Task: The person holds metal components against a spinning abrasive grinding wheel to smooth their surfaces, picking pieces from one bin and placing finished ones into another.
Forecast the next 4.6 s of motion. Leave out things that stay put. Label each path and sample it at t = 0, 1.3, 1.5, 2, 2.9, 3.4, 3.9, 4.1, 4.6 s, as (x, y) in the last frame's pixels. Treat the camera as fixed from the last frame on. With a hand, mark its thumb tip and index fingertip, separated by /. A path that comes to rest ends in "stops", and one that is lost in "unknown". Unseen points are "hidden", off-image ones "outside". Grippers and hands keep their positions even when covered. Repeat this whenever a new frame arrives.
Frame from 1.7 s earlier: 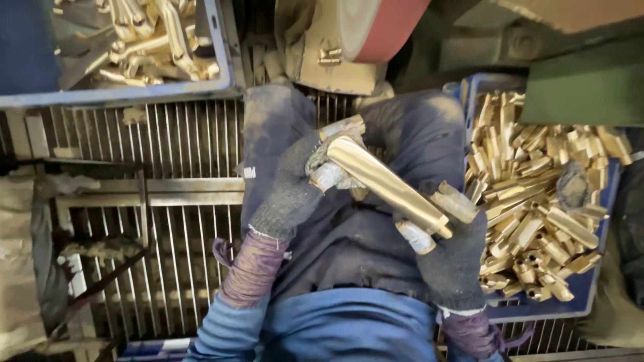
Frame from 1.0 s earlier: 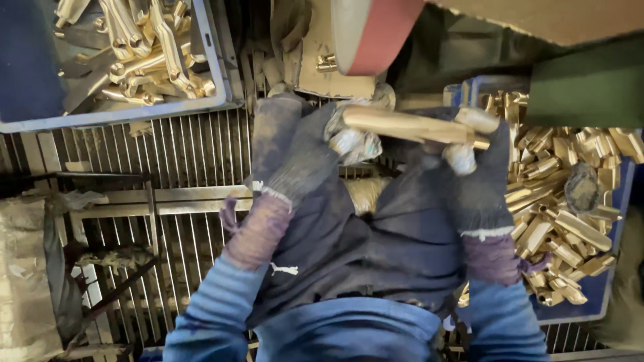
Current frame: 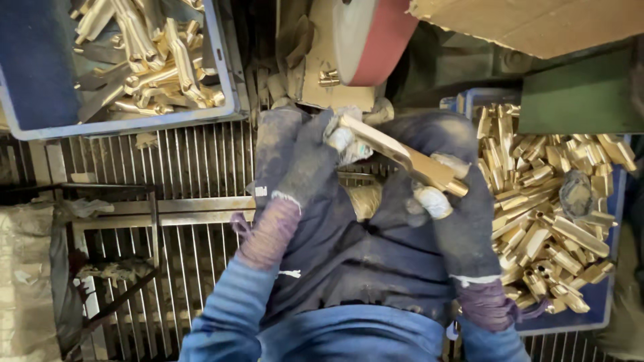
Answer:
brass lever handle: (402, 155) (357, 111) (353, 111) (347, 111) (371, 169) (370, 201) (358, 142) (352, 131) (352, 128)
left hand: (348, 132)/(355, 114) (326, 102)/(332, 105) (322, 104)/(328, 107) (319, 109)/(323, 110) (313, 137)/(314, 121) (329, 154)/(334, 127) (331, 119)/(342, 115) (340, 121)/(339, 113) (343, 107)/(344, 107)
right hand: (421, 187)/(438, 160) (350, 107)/(363, 109) (345, 107)/(360, 108) (339, 106)/(360, 102) (397, 197)/(410, 168) (423, 212)/(379, 203) (356, 151)/(348, 140) (337, 140)/(345, 132) (335, 122)/(349, 99)

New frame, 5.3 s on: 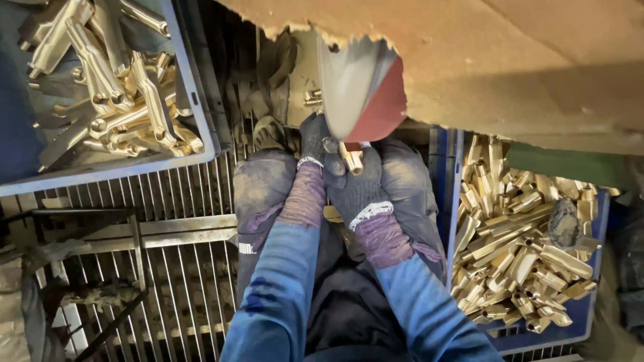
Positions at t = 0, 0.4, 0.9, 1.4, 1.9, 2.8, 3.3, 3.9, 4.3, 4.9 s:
brass lever handle: (350, 151) (362, 215) (353, 259) (385, 231) (384, 178) (354, 154) (348, 149) (367, 156) (369, 235) (351, 175)
left hand: (327, 114)/(333, 116) (332, 158)/(335, 141) (306, 224)/(297, 192) (330, 203)/(326, 173) (338, 146)/(345, 139) (315, 144)/(316, 129) (311, 143)/(319, 133) (322, 144)/(320, 126) (310, 202)/(311, 168) (321, 136)/(327, 125)
right hand: (331, 167)/(333, 156) (380, 220)/(350, 211) (391, 338)/(385, 272) (436, 278)/(412, 243) (387, 214)/(410, 202) (340, 167)/(361, 160) (335, 159)/(355, 153) (365, 190)/(385, 171) (408, 264)/(380, 241) (371, 180)/(340, 181)

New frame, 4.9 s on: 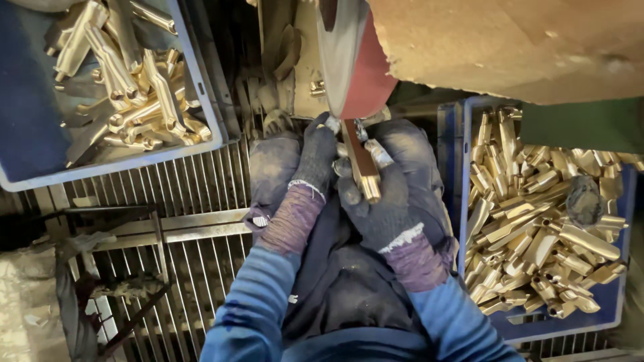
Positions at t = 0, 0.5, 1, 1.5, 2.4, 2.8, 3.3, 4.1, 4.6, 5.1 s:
brass lever handle: (359, 157) (354, 139) (355, 137) (356, 135) (350, 230) (253, 147) (153, 90) stops
left hand: (330, 124)/(336, 114) (335, 109)/(343, 110) (333, 107)/(340, 107) (332, 107)/(339, 102) (295, 202)/(284, 167) (198, 173)/(185, 158) (132, 131)/(133, 126) (271, 219)/(247, 178) (272, 207)/(258, 180) (269, 216)/(255, 187)
right hand: (374, 150)/(343, 153) (331, 144)/(339, 121) (345, 105)/(333, 108) (358, 108)/(338, 115) (366, 229)/(341, 224) (388, 191)/(372, 176) (368, 199)/(356, 185) (480, 165)/(491, 146) (473, 179)/(478, 171) (480, 169)/(482, 154)

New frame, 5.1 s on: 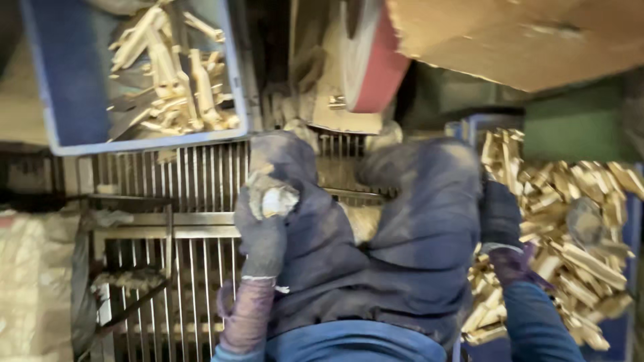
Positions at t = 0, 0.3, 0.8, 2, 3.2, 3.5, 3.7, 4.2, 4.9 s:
brass lever handle: hidden hidden hidden hidden (383, 255) (381, 216) (395, 198) (398, 145) (388, 139)
left hand: (274, 210)/(264, 180) (262, 199)/(251, 185) (248, 206)/(221, 195) (256, 202)/(227, 186) (339, 205)/(349, 180) (322, 179)/(333, 165) (341, 181)/(332, 151) (350, 144)/(354, 129) (343, 136)/(346, 125)
right hand: (481, 195)/(483, 181) (481, 209)/(488, 198) (477, 192)/(480, 187) (471, 211)/(472, 202) (393, 253)/(366, 258) (405, 261)/(412, 219) (426, 233)/(438, 202) (417, 160)/(443, 138) (398, 141)/(429, 130)

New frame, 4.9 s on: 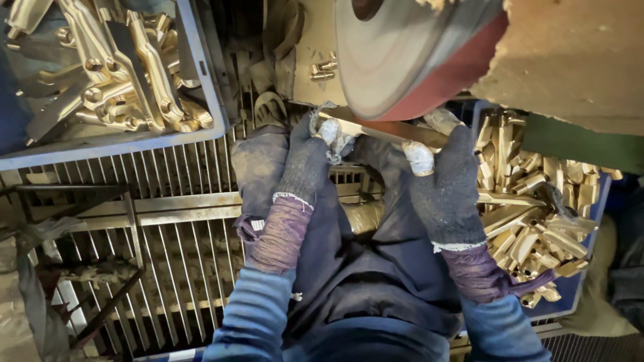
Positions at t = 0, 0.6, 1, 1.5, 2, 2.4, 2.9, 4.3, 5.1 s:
brass lever handle: (388, 132) (383, 131) (396, 134) (394, 132) (380, 129) (384, 129) (399, 133) (413, 147) (432, 191)
left hand: (333, 124)/(333, 107) (334, 122)/(334, 109) (345, 123)/(344, 109) (342, 127)/(341, 111) (335, 130)/(333, 112) (337, 131)/(334, 112) (349, 132)/(346, 111) (363, 162)/(355, 130) (368, 223)/(371, 183)
right hand: (408, 144)/(441, 128) (408, 145)/(453, 127) (414, 145)/(447, 124) (413, 141)/(446, 129) (402, 138)/(433, 126) (405, 138)/(437, 127) (427, 140)/(454, 131) (470, 157)/(468, 130) (435, 206)/(421, 177)

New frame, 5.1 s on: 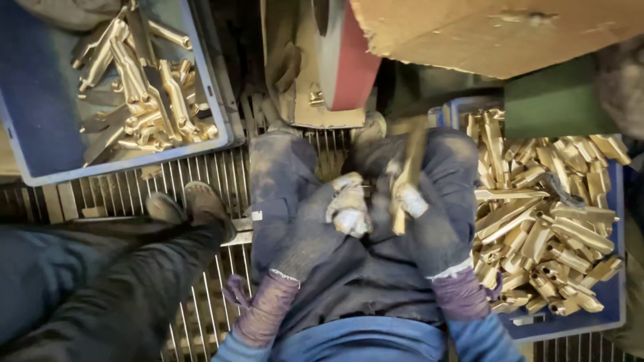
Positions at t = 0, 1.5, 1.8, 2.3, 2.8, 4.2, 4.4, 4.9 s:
brass lever handle: (409, 176) (373, 129) (364, 127) (381, 131) (379, 128) (367, 129) (372, 127) (381, 204)
left hand: (354, 211)/(354, 174) (332, 132)/(335, 115) (329, 126)/(334, 119) (339, 130)/(343, 119) (334, 135)/(340, 120) (331, 133)/(339, 128) (335, 130)/(339, 123) (337, 190)/(333, 157)
right hand: (409, 188)/(400, 166) (376, 141)/(409, 115) (370, 138)/(407, 120) (380, 142)/(420, 125) (374, 139)/(415, 119) (364, 134)/(408, 120) (371, 132)/(409, 118) (401, 238)/(439, 205)

